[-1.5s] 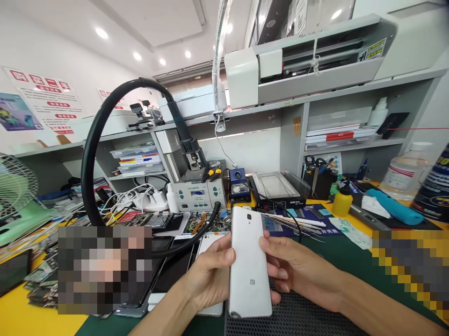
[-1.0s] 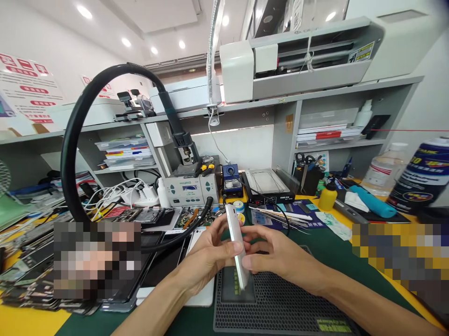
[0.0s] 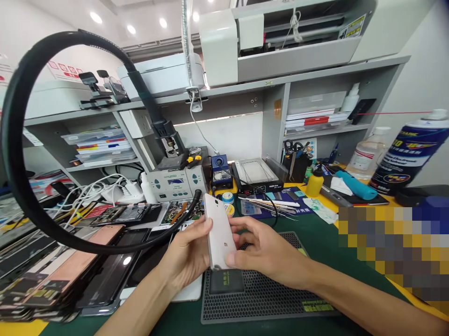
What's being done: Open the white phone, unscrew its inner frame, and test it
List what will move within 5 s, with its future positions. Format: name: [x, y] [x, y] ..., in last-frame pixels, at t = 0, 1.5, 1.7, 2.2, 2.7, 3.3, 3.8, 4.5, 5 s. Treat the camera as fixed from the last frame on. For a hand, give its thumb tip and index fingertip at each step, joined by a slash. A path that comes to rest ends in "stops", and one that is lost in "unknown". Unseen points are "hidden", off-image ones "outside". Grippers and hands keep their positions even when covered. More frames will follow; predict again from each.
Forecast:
white smartphone: [220, 233] [205, 224] [209, 228] [215, 234] [226, 246] [231, 240] [231, 243] [223, 236] [222, 235]
gold-handled craft knife: hidden [265, 203] [265, 203] [268, 205] [287, 175] [284, 224] [291, 242] hidden hidden
left hand: [217, 222]/[227, 213] [202, 208]/[216, 206] [205, 210]/[219, 208] [212, 214]/[224, 211] [227, 241]/[222, 213] [240, 250]/[221, 213] [243, 255]/[227, 217] [234, 244]/[212, 217] [232, 243]/[210, 217]
right hand: [227, 263]/[224, 223] [278, 202]/[283, 204] [279, 209]/[282, 206] [282, 212]/[284, 209] [288, 188]/[294, 193] [248, 233]/[245, 234] [249, 249]/[239, 251] unknown

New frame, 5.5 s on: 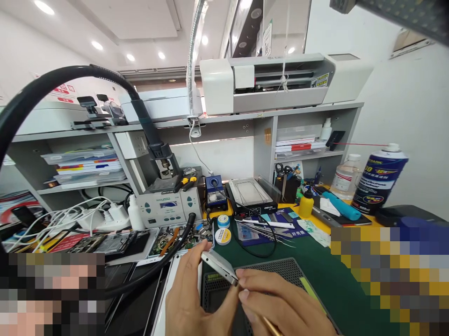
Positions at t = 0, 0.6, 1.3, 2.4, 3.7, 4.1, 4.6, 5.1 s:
white smartphone: [221, 267] [220, 259] [208, 256] [216, 264] [218, 264] stops
gold-handled craft knife: [267, 322] [299, 295] [297, 277] [291, 276] [300, 289] [286, 317] [294, 317] [299, 315]
left hand: [226, 271]/[207, 243] [228, 264]/[204, 232] [225, 255]/[198, 228] [245, 274]/[222, 243] [245, 275]/[224, 246] [241, 272]/[224, 256] [241, 274]/[223, 252] [248, 289]/[226, 252]
right hand: [257, 299]/[244, 300] [253, 280]/[243, 279] [253, 273]/[243, 271] [250, 281]/[238, 275] [254, 279]/[240, 280] [254, 288]/[241, 284] [253, 287]/[237, 280] [253, 294]/[237, 286]

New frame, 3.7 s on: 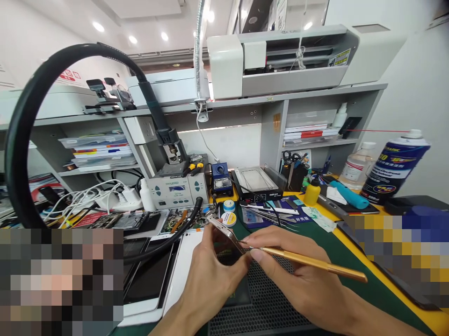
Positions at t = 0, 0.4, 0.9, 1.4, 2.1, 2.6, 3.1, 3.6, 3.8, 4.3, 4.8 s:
gold-handled craft knife: [303, 260] [288, 282] [296, 282] [301, 281] [299, 295] [286, 293] [303, 285] [301, 275] [307, 288] [296, 281] [293, 283]
left hand: [250, 250]/[231, 225] [246, 247]/[231, 234] [246, 249]/[229, 230] [253, 261]/[233, 230] [251, 262]/[230, 225] [241, 251]/[221, 222] [252, 256]/[236, 227] [252, 253]/[238, 226] [249, 251]/[236, 228] [247, 251]/[229, 224] [248, 250]/[230, 226]
right hand: [260, 251]/[246, 250] [259, 259]/[247, 254] [258, 257]/[244, 250] [258, 263]/[244, 255] [263, 267]/[249, 263] [262, 269]/[246, 256] [260, 261]/[246, 256] [259, 256]/[246, 252] [264, 260]/[251, 257] [256, 262]/[244, 256] [256, 259]/[244, 250]

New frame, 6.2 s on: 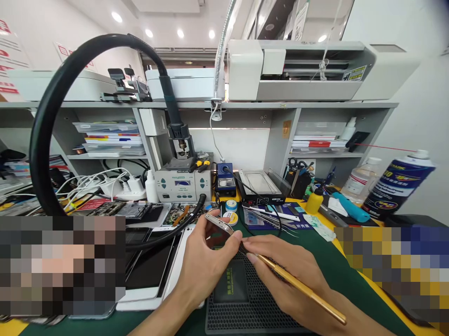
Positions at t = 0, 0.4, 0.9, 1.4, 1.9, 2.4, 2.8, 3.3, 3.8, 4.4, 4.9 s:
gold-handled craft knife: [292, 280] [288, 278] [291, 279] [298, 281] [293, 291] [290, 288] [283, 290] [287, 285] [290, 284] [276, 292] [302, 261]
left hand: [239, 229]/[222, 213] [236, 227]/[222, 213] [230, 223]/[219, 211] [234, 232]/[224, 211] [237, 231]/[223, 212] [236, 227]/[223, 214] [234, 225]/[225, 217] [237, 228]/[227, 218] [238, 230]/[227, 218] [243, 232]/[229, 219] [242, 235]/[231, 220]
right hand: [256, 258]/[244, 249] [255, 257]/[242, 250] [258, 261]/[245, 256] [259, 265]/[246, 261] [259, 267]/[246, 262] [258, 261]/[246, 257] [257, 262]/[244, 254] [259, 261]/[245, 255] [259, 261]/[246, 256] [260, 265]/[246, 256] [260, 253]/[247, 247]

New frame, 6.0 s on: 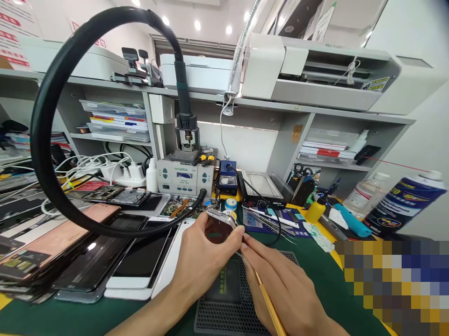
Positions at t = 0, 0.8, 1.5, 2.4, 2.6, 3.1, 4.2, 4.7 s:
white smartphone: [221, 230] [223, 230] [222, 231] [221, 232] [222, 232] [221, 230] [227, 230] [228, 238]
gold-handled craft knife: [267, 301] [300, 274] [288, 293] [294, 276] [295, 280] [280, 300] [292, 246] [293, 235]
left hand: [240, 226]/[229, 221] [236, 225]/[227, 217] [234, 222]/[227, 221] [226, 214]/[223, 220] [227, 212]/[224, 219] [226, 212]/[222, 219] [230, 217]/[228, 215] [221, 214]/[229, 214]
right hand: [251, 265]/[242, 251] [258, 258]/[249, 256] [258, 266]/[245, 255] [257, 260]/[247, 258] [259, 261]/[247, 259] [258, 270]/[243, 257] [258, 238]/[250, 240] [263, 239]/[255, 237]

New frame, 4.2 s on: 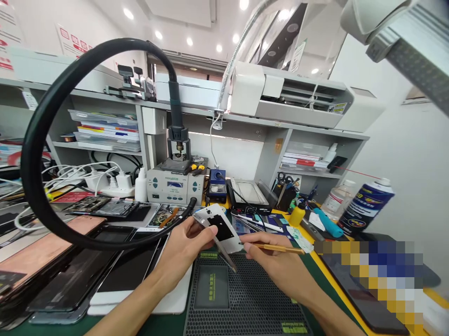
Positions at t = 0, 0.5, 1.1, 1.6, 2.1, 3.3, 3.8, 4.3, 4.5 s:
white smartphone: [216, 236] [217, 243] [216, 247] [216, 248] [216, 242] [215, 244] [212, 245] [205, 241] [206, 239]
gold-handled craft knife: [274, 247] [275, 237] [271, 239] [268, 239] [276, 233] [276, 237] [272, 229] [256, 244] [255, 244]
left hand: [218, 223]/[217, 222] [211, 221]/[218, 221] [213, 220]/[216, 228] [214, 220]/[216, 229] [210, 214]/[217, 224] [209, 215]/[215, 226] [208, 214]/[210, 226] [199, 210]/[199, 220] [198, 210]/[200, 218]
right hand: [245, 242]/[237, 244] [248, 243]/[242, 242] [244, 244]/[241, 247] [244, 245]/[242, 248] [252, 233]/[245, 236] [249, 238]/[243, 239] [257, 231]/[260, 242] [262, 248]/[255, 247] [264, 248]/[259, 252]

